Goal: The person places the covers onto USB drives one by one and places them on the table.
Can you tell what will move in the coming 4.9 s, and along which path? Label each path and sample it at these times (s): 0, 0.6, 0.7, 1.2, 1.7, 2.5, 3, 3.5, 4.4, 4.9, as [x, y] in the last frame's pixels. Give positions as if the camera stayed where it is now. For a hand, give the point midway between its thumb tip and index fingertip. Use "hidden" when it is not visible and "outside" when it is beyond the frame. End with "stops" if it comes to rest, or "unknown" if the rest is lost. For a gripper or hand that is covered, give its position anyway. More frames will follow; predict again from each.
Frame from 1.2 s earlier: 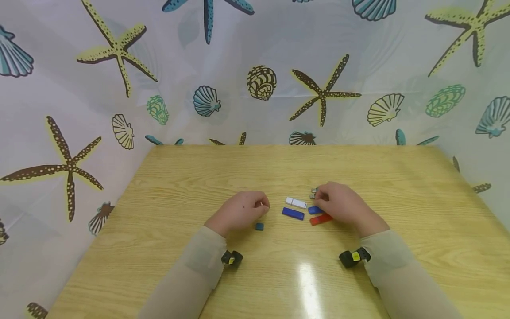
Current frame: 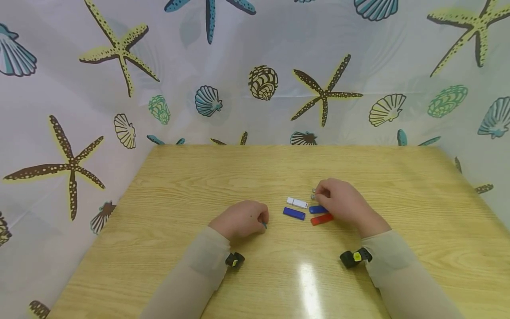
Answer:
teal USB drive: [321, 190] [321, 190] [321, 190] [323, 191] [323, 192] [317, 191] [293, 200] [291, 204] [292, 203] [323, 191]
teal USB cap: [265, 225] [267, 216] [267, 215] [269, 208] [271, 206] [272, 201] [275, 200] [280, 202] [284, 202] [315, 189]
left hand: [265, 223] [269, 211] [270, 208] [271, 206] [272, 204] [274, 200] [277, 198] [282, 201] [284, 200] [277, 197]
right hand: [315, 196] [323, 183] [324, 182] [320, 186] [320, 191] [316, 189] [294, 197] [291, 200] [295, 198] [322, 188]

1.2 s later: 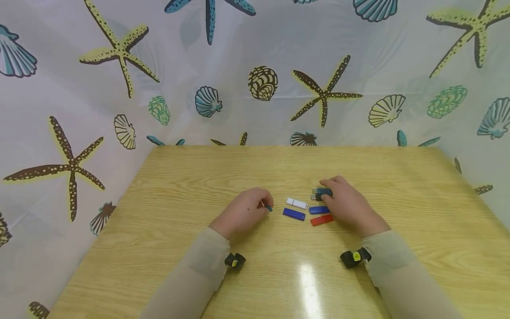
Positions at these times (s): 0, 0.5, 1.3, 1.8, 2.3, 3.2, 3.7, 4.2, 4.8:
teal USB drive: [323, 191] [323, 193] [317, 192] [293, 201] [291, 204] [292, 204] [322, 191] [325, 196] [322, 196]
teal USB cap: [269, 208] [271, 206] [271, 201] [275, 200] [280, 203] [284, 203] [315, 189] [318, 195] [318, 194]
left hand: [270, 206] [272, 205] [273, 200] [277, 199] [281, 201] [284, 201] [277, 197] [270, 195] [262, 206]
right hand: [319, 187] [320, 191] [316, 189] [294, 198] [291, 201] [295, 199] [322, 188] stops

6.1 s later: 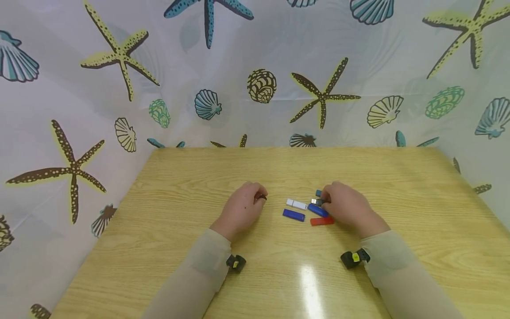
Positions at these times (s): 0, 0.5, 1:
black USB drive: [320, 202] [309, 197] [293, 203]
black USB cap: [264, 198] [271, 197] [281, 202]
left hand: [266, 196] [274, 194] [282, 199]
right hand: [321, 202] [309, 196] [293, 202]

